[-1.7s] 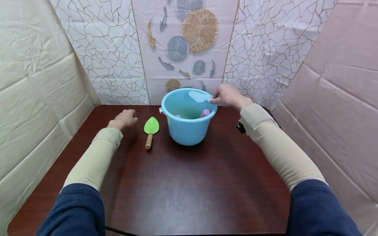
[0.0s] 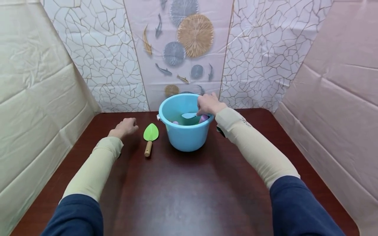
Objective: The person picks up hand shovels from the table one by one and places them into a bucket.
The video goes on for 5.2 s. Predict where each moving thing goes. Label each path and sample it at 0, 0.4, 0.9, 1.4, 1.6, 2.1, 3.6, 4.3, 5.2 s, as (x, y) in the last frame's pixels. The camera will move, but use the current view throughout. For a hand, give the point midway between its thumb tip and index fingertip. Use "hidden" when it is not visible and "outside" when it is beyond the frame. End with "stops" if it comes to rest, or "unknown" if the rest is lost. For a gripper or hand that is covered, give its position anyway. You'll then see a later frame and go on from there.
light blue hand shovel: (195, 115) (195, 118) (193, 119) (193, 122) (193, 123) (194, 123) (196, 120) stops
left hand: (140, 127) (141, 128) (143, 126) (143, 128) (142, 128) (142, 130) (153, 130) (155, 139) (154, 139)
right hand: (203, 114) (203, 116) (202, 117) (202, 118) (202, 118) (201, 119) (213, 93) (231, 105) (235, 110)

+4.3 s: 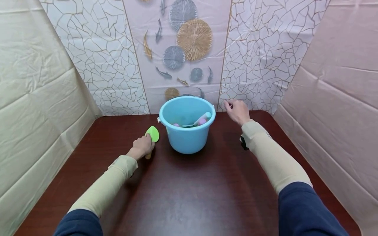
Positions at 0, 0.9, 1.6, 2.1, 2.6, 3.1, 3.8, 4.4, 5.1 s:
green hand shovel with wooden handle: (151, 141) (149, 138) (144, 126) (144, 117) (149, 110) (154, 105) (166, 107) (171, 113) (172, 115)
left hand: (155, 141) (154, 141) (149, 130) (149, 121) (152, 115) (158, 111) (168, 111) (172, 116) (173, 115)
right hand: (230, 107) (234, 112) (235, 113) (235, 113) (234, 114) (236, 114) stops

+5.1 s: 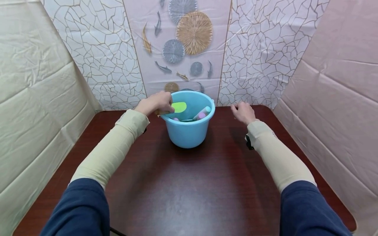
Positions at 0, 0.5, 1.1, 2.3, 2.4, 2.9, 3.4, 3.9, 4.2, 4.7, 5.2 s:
green hand shovel with wooden handle: (172, 109) (174, 109) (175, 110) (175, 113) (175, 113) (177, 115) (178, 115) (179, 116) stops
left hand: (173, 110) (175, 107) (176, 108) (178, 111) (178, 111) (179, 112) (181, 112) (182, 113) (183, 113) stops
right hand: (238, 110) (237, 112) (237, 112) (237, 114) (236, 114) (234, 115) (235, 117) (235, 117) stops

